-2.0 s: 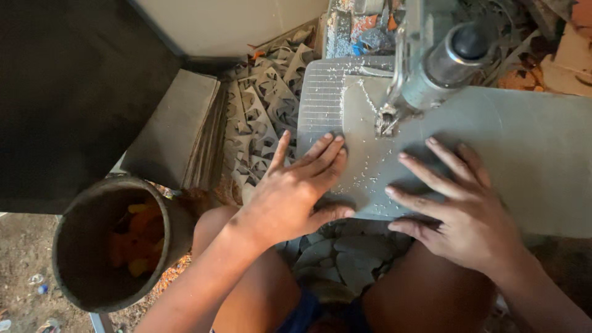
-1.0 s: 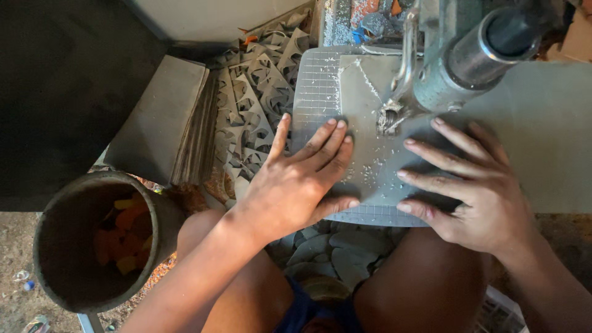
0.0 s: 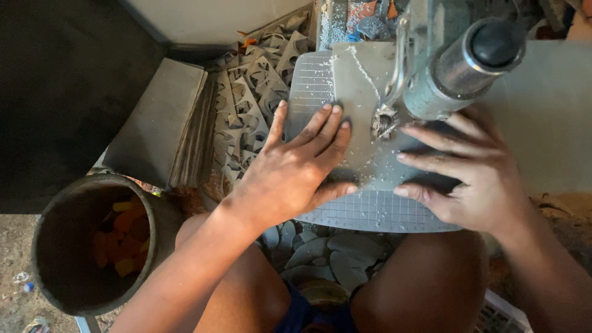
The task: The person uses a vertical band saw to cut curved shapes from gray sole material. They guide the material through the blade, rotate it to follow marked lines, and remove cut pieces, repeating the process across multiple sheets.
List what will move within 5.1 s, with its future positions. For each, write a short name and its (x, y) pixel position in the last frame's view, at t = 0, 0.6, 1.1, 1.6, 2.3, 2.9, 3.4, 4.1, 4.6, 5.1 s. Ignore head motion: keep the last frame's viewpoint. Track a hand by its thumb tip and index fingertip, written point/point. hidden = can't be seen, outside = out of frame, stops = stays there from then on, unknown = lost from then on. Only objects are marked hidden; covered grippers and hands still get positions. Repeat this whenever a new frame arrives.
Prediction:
large gray sheet of sole material: (467, 117) (452, 94) (443, 78) (429, 71) (389, 53) (373, 46) (355, 46) (321, 63) (280, 55) (252, 102)
left hand: (355, 190)/(344, 127) (360, 180)/(344, 120) (368, 175)/(346, 118) (365, 174)/(351, 121) (336, 151)/(326, 118) (336, 148)/(341, 111) (342, 149)/(347, 101) (355, 154)/(318, 102) (324, 171)/(329, 142) (345, 187)/(339, 166)
right hand: (398, 197)/(408, 166) (409, 177)/(408, 141) (418, 169)/(418, 137) (415, 147)/(418, 129) (416, 112)/(420, 96) (442, 64)/(447, 58) outside/(455, 5) (390, 196)/(396, 166) (393, 194)/(398, 155) (399, 190)/(403, 154)

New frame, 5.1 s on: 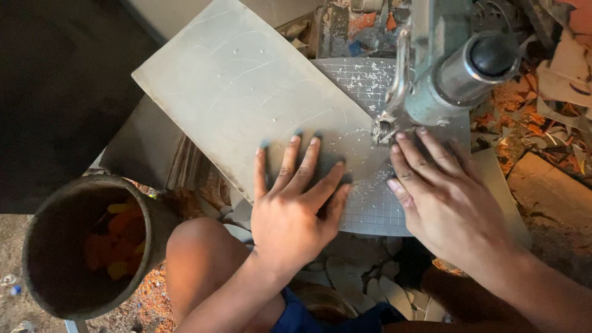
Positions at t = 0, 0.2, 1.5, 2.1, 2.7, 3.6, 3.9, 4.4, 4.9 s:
large gray sheet of sole material: (254, 102) (254, 100) (265, 76) (304, 43) (305, 31) (393, 68) (453, 87) (486, 146) (486, 154)
small curved gray sole piece: hidden hidden hidden (330, 117) (318, 69) hidden hidden hidden hidden
left hand: (344, 186)/(339, 166) (345, 183)/(340, 163) (347, 156)/(342, 134) (329, 163)/(327, 128) (289, 97)/(295, 66) (385, 208)/(376, 179) (364, 195)/(370, 175) (359, 210)/(344, 195) (353, 206)/(346, 192)
right hand: (397, 190)/(401, 156) (394, 182)/(398, 151) (396, 156)/(401, 137) (405, 129)/(412, 124) (406, 122)/(405, 106) (420, 153)/(415, 112) (417, 187)/(427, 150) (405, 211)/(423, 144) (397, 210)/(421, 143)

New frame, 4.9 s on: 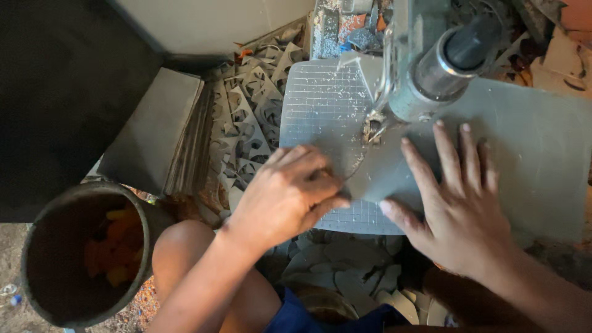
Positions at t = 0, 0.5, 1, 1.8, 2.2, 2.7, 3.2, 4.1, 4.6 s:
large gray sheet of sole material: (472, 150) (469, 153) (471, 137) (474, 126) (476, 123) (476, 122) (477, 139) (472, 179) (463, 187)
left hand: (343, 204)/(335, 190) (343, 202)/(337, 190) (343, 195)/(335, 186) (350, 186)/(344, 177) (349, 179)/(341, 168) (347, 168)/(337, 157) (348, 157)/(338, 142) (343, 126)/(351, 103) (348, 120)/(364, 93)
right hand: (388, 208)/(410, 141) (386, 207)/(407, 141) (391, 200)/(411, 133) (397, 191)/(413, 126) (395, 184)/(417, 126) (393, 177)/(415, 118) (408, 187)/(420, 127) (393, 196)/(414, 152) (398, 199)/(406, 167)

